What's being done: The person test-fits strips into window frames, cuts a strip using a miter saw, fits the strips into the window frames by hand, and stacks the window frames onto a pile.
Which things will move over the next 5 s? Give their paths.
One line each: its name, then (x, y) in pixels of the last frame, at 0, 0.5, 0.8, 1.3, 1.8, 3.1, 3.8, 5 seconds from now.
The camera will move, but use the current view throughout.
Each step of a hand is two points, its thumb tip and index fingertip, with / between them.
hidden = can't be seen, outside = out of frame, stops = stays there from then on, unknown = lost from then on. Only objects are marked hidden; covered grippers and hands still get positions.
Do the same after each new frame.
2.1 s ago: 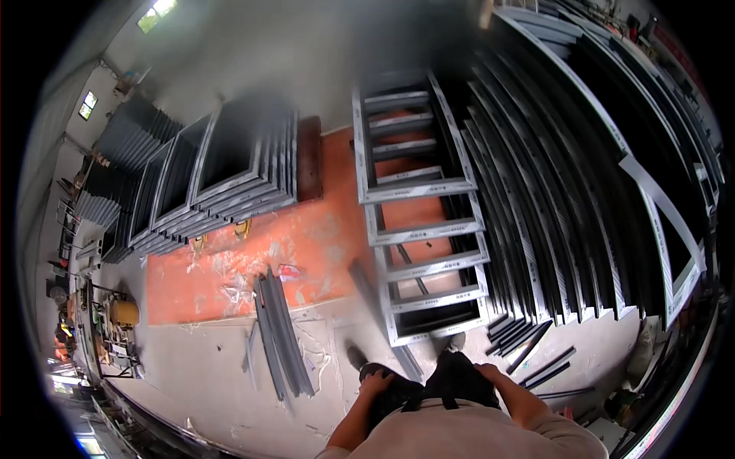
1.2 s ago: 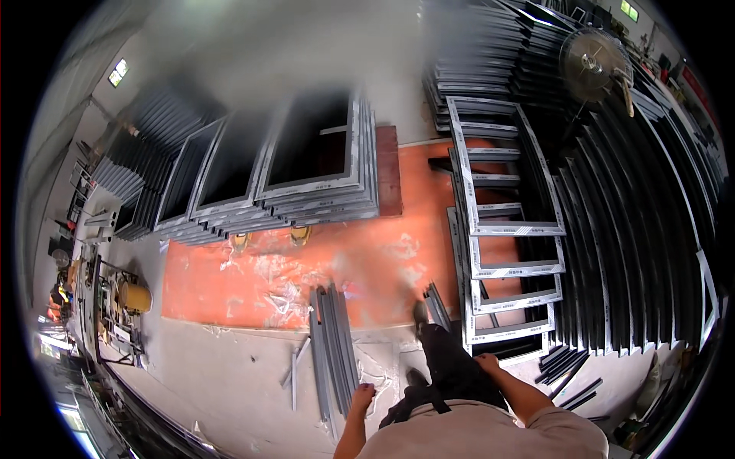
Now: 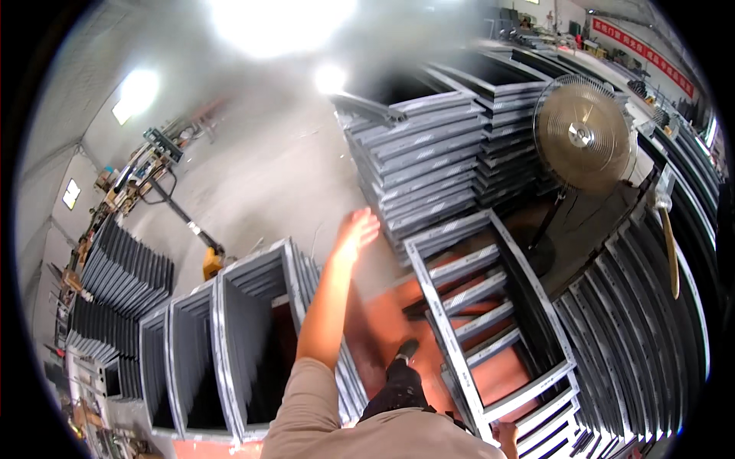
short dark gray strip: (365, 112) (358, 108) (354, 110) (360, 107) (360, 104) (348, 105) (418, 101) outside
dark gray strip: hidden (351, 113) (352, 118) (357, 116) (358, 114) (354, 130) (357, 120) hidden
left hand: (367, 211)/(367, 213) (382, 113)/(384, 125) (367, 123)/(370, 129) (382, 121)/(383, 128) (383, 120)/(390, 125) (379, 145)/(388, 148) (372, 123)/(379, 131) outside
right hand: (499, 424)/(496, 426) (461, 392)/(456, 397) (452, 411)/(449, 416) (463, 392)/(459, 397) (457, 386)/(451, 392) (383, 136)/(393, 135) (459, 187)/(468, 188) outside

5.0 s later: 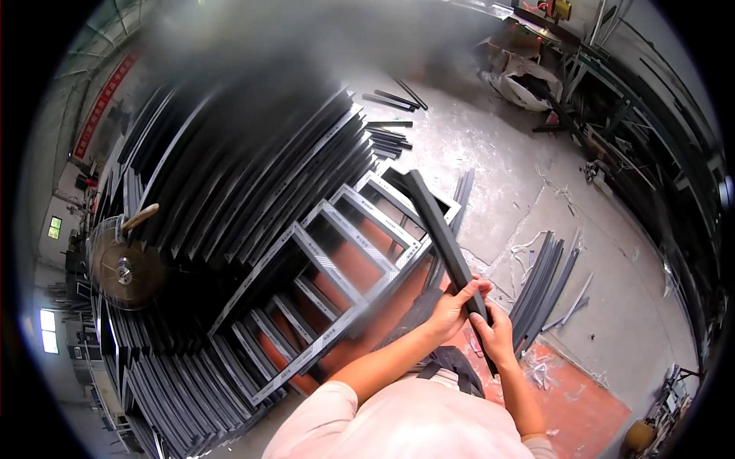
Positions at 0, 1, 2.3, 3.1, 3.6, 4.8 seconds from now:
short dark gray strip: (452, 259) (515, 142) (453, 188) (449, 200) (450, 199) (454, 232)
gray window frame with white film: (396, 229) (396, 229) (396, 229) (412, 212) stops
left hand: (473, 284)/(476, 278) (387, 168)/(393, 175) (453, 189)/(445, 195) (455, 201)/(442, 210) (453, 200)/(440, 208) (461, 216)/(461, 226)
right hand: (474, 317)/(479, 306) (547, 142)/(548, 138) (407, 175)/(403, 180) (416, 182)/(413, 184) (418, 184)/(414, 183) (418, 187)/(423, 186)

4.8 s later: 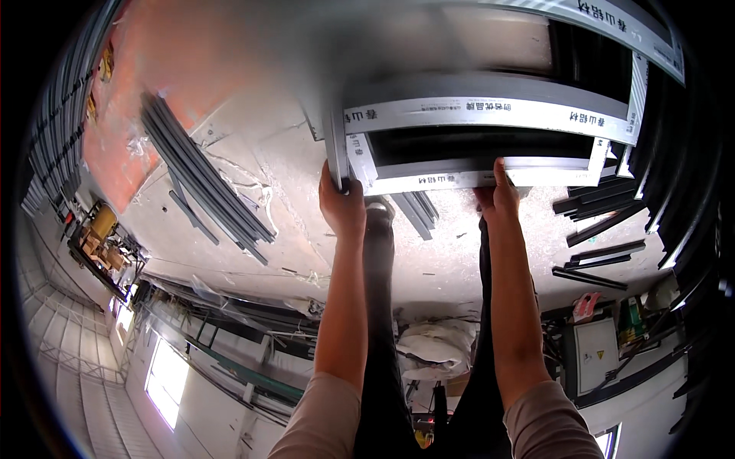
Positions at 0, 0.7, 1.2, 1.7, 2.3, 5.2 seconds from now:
short dark gray strip: (335, 143) (363, 152) (429, 188) (440, 173) (396, 286) (481, 175)
gray window frame with white film: (471, 98) (472, 100) (485, 104) (504, 105) (473, 109) (473, 109)
left hand: (353, 185)/(334, 165) (364, 189)/(355, 173) (440, 188)/(429, 167) (468, 173)/(449, 157) (428, 286)/(413, 261) (465, 186)/(435, 189)
right hand: (499, 159)/(491, 162) (497, 165)/(492, 164) (485, 176)/(478, 172) (485, 169)/(476, 167) (443, 307)/(450, 273) unknown

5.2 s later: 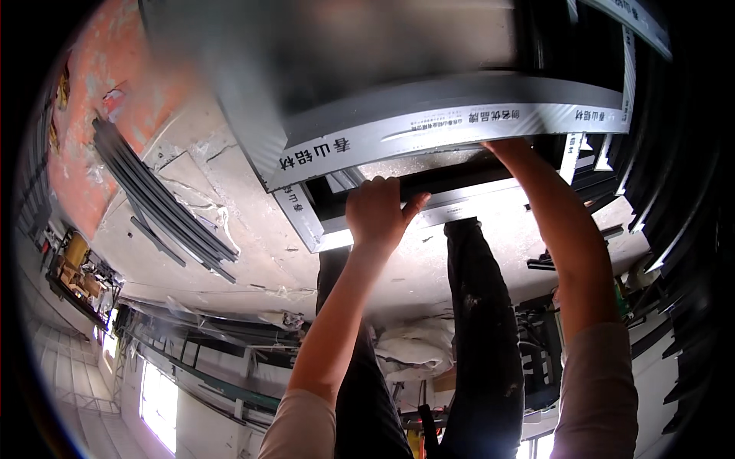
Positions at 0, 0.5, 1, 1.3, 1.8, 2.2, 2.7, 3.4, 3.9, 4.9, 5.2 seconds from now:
left hand: (424, 195)/(391, 200) (426, 196)/(394, 195) (424, 193)/(394, 196) (399, 208)/(378, 189) (331, 358)/(307, 335) (301, 377)/(284, 340) (297, 358)/(308, 343) (270, 393)/(263, 371) (170, 331)/(178, 328) (63, 250)/(73, 241) unknown

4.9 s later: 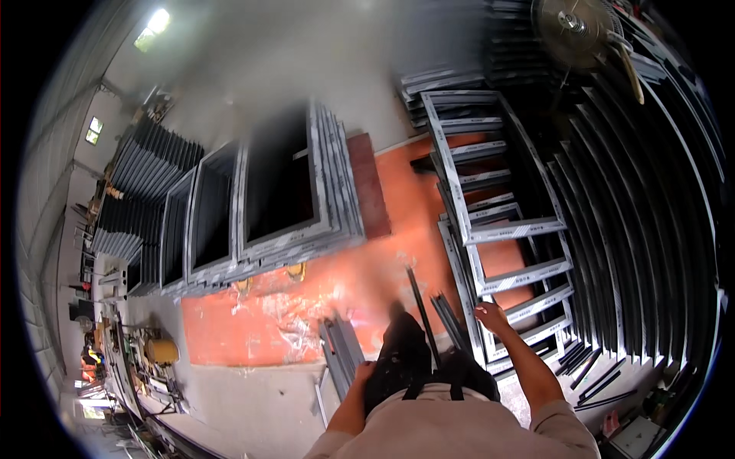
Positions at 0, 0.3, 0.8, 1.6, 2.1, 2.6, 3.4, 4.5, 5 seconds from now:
large gray window frame with white film: (491, 158) (487, 151) (482, 166) (471, 192) (481, 220) (489, 224) (490, 231) (492, 247) (492, 247)
left hand: (370, 363)/(369, 364) (362, 322)/(357, 326) (311, 237)/(304, 230) (300, 232)/(298, 227) (400, 227)/(400, 215) (431, 250)/(449, 236) (427, 234)/(435, 232) (426, 260)/(441, 250) (367, 277)/(372, 274)
right hand: (471, 310)/(472, 313) (472, 248)/(473, 246) (460, 212)/(474, 204) (444, 245)/(457, 241) (447, 294)/(456, 288) (460, 295)/(462, 293) (463, 300)/(464, 299) (458, 312)/(463, 308) (427, 341)/(428, 342)

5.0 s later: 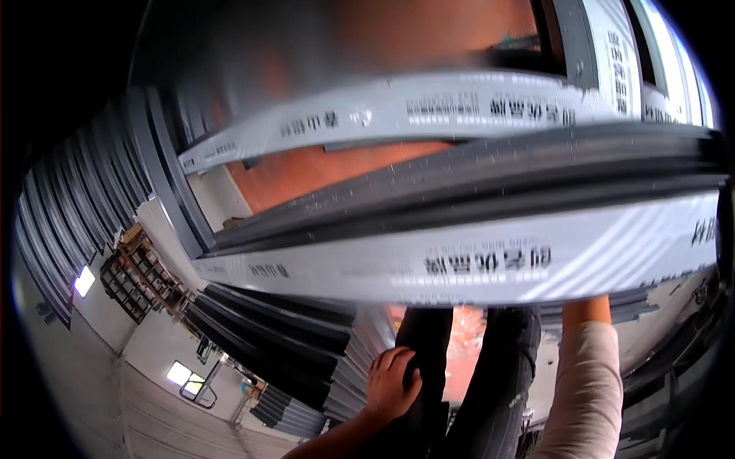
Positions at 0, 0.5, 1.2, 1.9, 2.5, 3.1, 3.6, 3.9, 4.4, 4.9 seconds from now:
long dark gray strip: (497, 318) (532, 336) (406, 366) (428, 194) (509, 165) (506, 180) (497, 177) (485, 183) (477, 184) (461, 191)
large gray window frame with white film: (402, 92) (402, 92) (370, 44) (389, 72) (428, 66) (422, 62) (412, 53) (410, 63) (414, 66) (414, 75)
left hand: (416, 373)/(412, 355) (495, 427)/(506, 415) (304, 284)/(264, 240) (293, 248)/(268, 225) (329, 270)/(279, 187) (368, 245)/(327, 177) (364, 249)/(338, 177) (364, 250)/(339, 179) (386, 246)/(327, 175) (396, 245)/(329, 182)
right hand: (564, 190)/(566, 186) (588, 325)/(588, 315) unknown

